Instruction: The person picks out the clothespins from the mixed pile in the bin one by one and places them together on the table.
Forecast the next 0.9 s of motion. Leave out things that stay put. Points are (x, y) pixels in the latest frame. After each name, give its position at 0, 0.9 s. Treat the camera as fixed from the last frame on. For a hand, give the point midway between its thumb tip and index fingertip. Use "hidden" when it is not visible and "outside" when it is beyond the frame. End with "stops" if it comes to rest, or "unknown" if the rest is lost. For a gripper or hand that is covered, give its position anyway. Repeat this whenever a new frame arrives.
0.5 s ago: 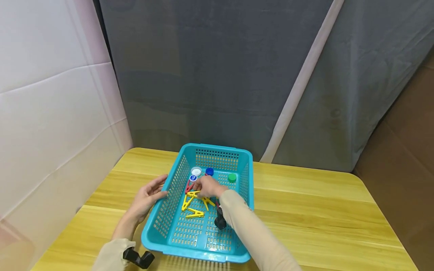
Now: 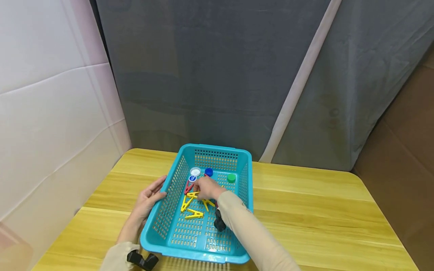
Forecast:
yellow clothespin: (193, 195) (198, 180)
right hand: (188, 195) (192, 181)

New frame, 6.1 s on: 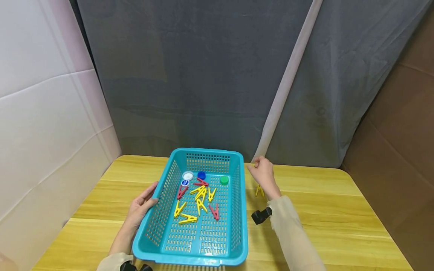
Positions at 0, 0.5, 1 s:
right hand: (241, 163) (223, 156) unknown

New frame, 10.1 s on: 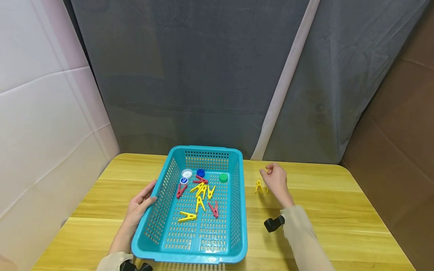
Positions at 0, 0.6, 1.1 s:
right hand: (253, 169) (228, 156) unknown

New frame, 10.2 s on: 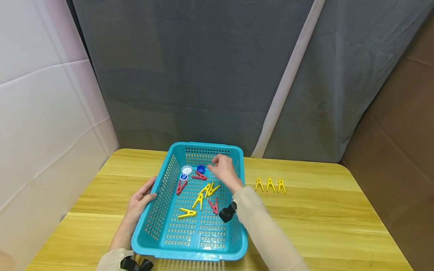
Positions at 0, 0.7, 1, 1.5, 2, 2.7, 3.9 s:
yellow clothespin: (206, 189) (206, 189) (206, 189) (204, 191) (200, 189) hidden (213, 161)
right hand: (201, 164) (196, 178) (196, 183) (194, 184) (190, 183) (193, 184) (203, 163)

